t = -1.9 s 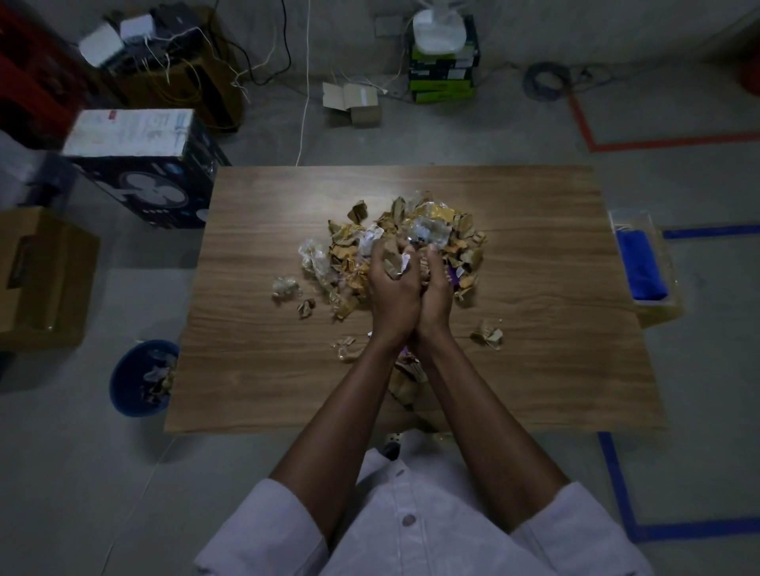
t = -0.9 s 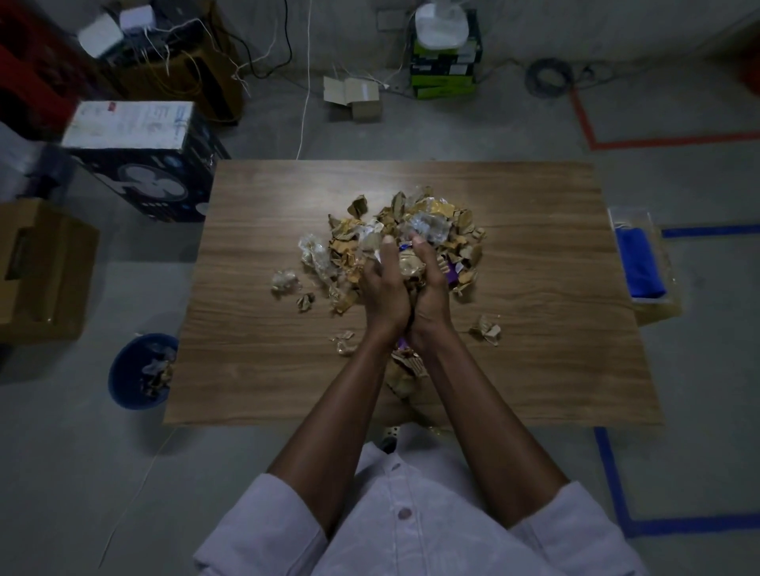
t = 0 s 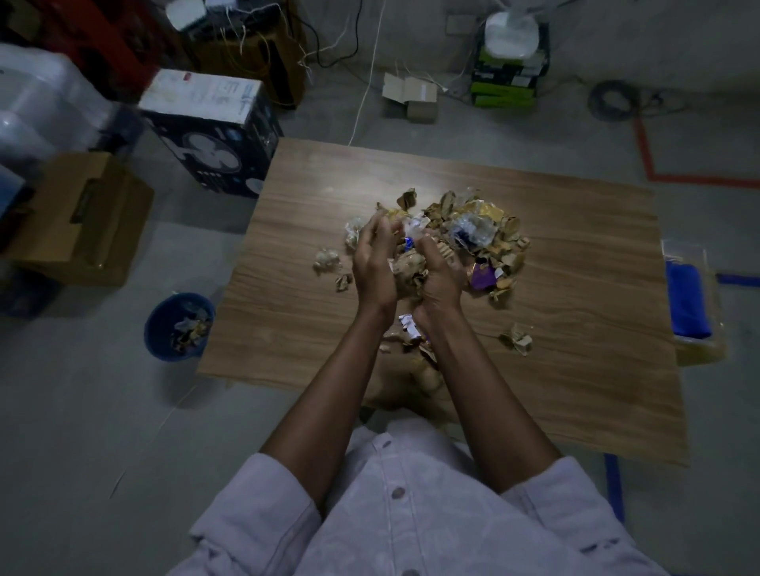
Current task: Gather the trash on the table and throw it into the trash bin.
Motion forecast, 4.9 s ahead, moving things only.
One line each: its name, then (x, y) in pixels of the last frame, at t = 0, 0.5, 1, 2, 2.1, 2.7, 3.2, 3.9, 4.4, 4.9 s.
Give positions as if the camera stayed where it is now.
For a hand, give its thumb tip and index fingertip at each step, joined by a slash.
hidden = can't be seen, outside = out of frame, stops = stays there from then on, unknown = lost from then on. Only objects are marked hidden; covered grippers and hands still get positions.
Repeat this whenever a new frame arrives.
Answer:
handful of cardboard and paper scraps: (410, 261) (265, 238) (136, 309) (187, 328) stops
pile of cardboard scraps and wrappers: (457, 240) (457, 240) (457, 240) (457, 240) (457, 240) (457, 240) (457, 240) (457, 240) (434, 256) (434, 254)
left hand: (389, 221)/(390, 215) (213, 223)/(233, 216) (78, 283)/(86, 275) (130, 301)/(147, 302) (124, 290)/(140, 292) (241, 256)/(265, 261) (402, 361)/(391, 347) (425, 349)/(388, 317) (451, 323)/(441, 320) (407, 303)/(410, 297)
right hand: (408, 238)/(414, 238) (225, 225)/(235, 214) (73, 275)/(93, 269) (161, 291)/(158, 299) (159, 277)/(155, 288) (288, 243)/(284, 244) (428, 379)/(483, 336) (434, 363)/(501, 323) (418, 336)/(458, 296) (434, 316)/(438, 305)

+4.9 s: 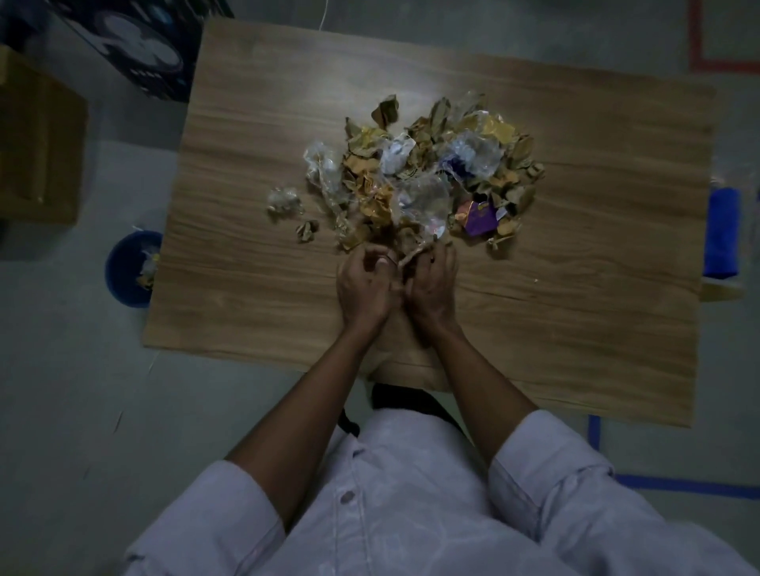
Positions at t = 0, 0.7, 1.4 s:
pile of cardboard scraps and wrappers: (422, 184) (435, 189) (421, 208)
bunch of crumpled plastic wrappers and scraps: (442, 181) (460, 149) (418, 165)
left hand: (383, 261)/(386, 253) (434, 155)/(410, 133) (402, 148)/(413, 145)
right hand: (418, 270)/(424, 256) (455, 191)/(484, 174) (401, 161)/(424, 138)

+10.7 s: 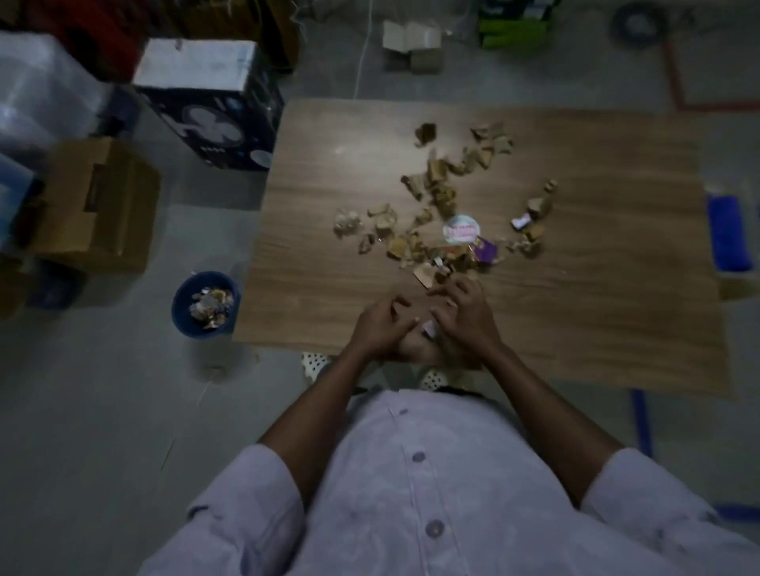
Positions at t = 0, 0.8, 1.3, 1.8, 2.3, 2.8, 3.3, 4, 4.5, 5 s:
pile of cardboard scraps and wrappers: (445, 220) (458, 223) (462, 220) (458, 213) (452, 211) (446, 225) (435, 226) (440, 221) stops
left hand: (418, 319)/(407, 308) (446, 261)/(447, 254) (499, 274)/(484, 231) (497, 240)/(489, 206) (466, 203)/(439, 178) (444, 177)/(427, 159) (384, 202)/(366, 192) (410, 210)/(394, 195) (449, 252)/(410, 234) (410, 242)/(382, 230)
right hand: (434, 311)/(430, 293) (476, 269)/(476, 248) (541, 219)/(557, 212) (509, 204)/(506, 193) (492, 136)/(497, 128) (439, 160)/(433, 154) (405, 140)/(410, 122) (494, 201)/(489, 199) (469, 255)/(509, 254) (418, 271)/(480, 236)

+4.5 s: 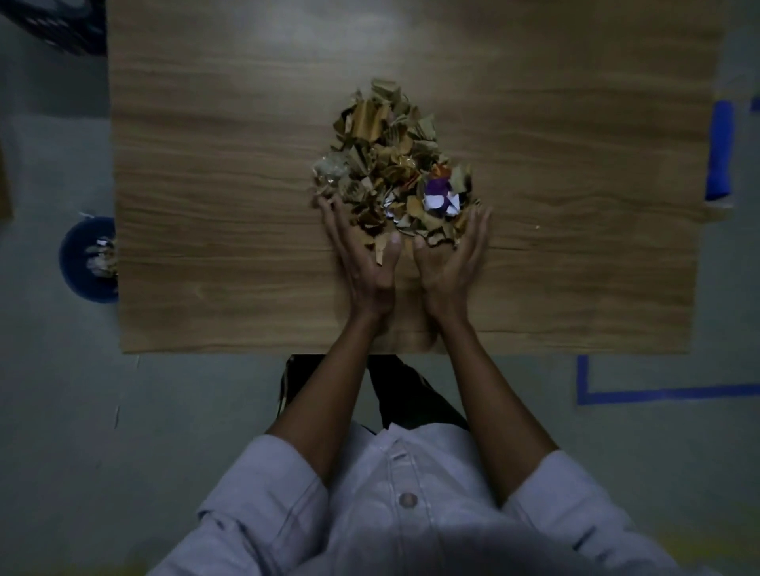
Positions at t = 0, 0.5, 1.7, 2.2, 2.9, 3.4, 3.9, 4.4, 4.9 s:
pile of cardboard scraps and wrappers: (394, 172) (387, 172) (390, 161) (383, 148) (453, 197) (460, 200) (465, 199) (473, 189) (474, 184)
left hand: (395, 227)/(341, 197) (340, 213)/(300, 189) (370, 152)/(364, 139) (411, 248)/(359, 202) (389, 189)/(376, 200) (399, 177)/(392, 175) (398, 164)/(392, 159) (459, 133)/(442, 78) (430, 116)/(417, 124)
right hand: (422, 227)/(474, 215) (356, 249)/(437, 192) (367, 178)/(380, 143) (379, 150)/(385, 138) (446, 189)/(450, 192) (456, 192)/(456, 194) (463, 194)/(463, 190) (469, 180)/(473, 172) (474, 173)/(478, 164)

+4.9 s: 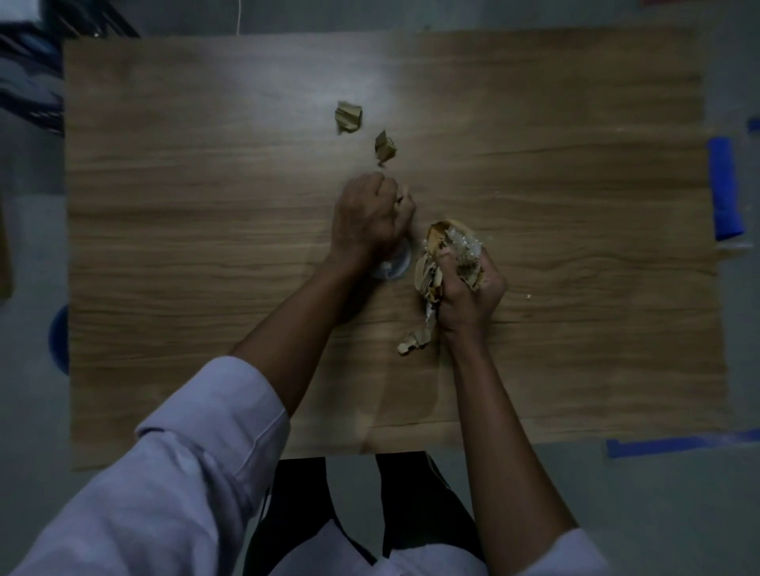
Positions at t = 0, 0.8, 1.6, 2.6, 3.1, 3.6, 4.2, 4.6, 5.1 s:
pile of cardboard scraps and wrappers: (449, 261) (447, 234) (472, 279) (453, 342) (246, 340) outside outside (65, 346) (64, 348)
left hand: (397, 190)/(384, 199) (421, 151)/(402, 140) (411, 303)/(386, 315) (430, 327)/(428, 342) (188, 304)/(227, 255) outside outside (50, 347)/(70, 337) (28, 359)/(51, 345)
right hand: (447, 251)/(451, 240) (441, 222)/(445, 216) (458, 279)/(468, 283) (445, 349)/(452, 338) (206, 360)/(227, 338) outside outside (29, 347)/(60, 338) (68, 309)/(84, 326)

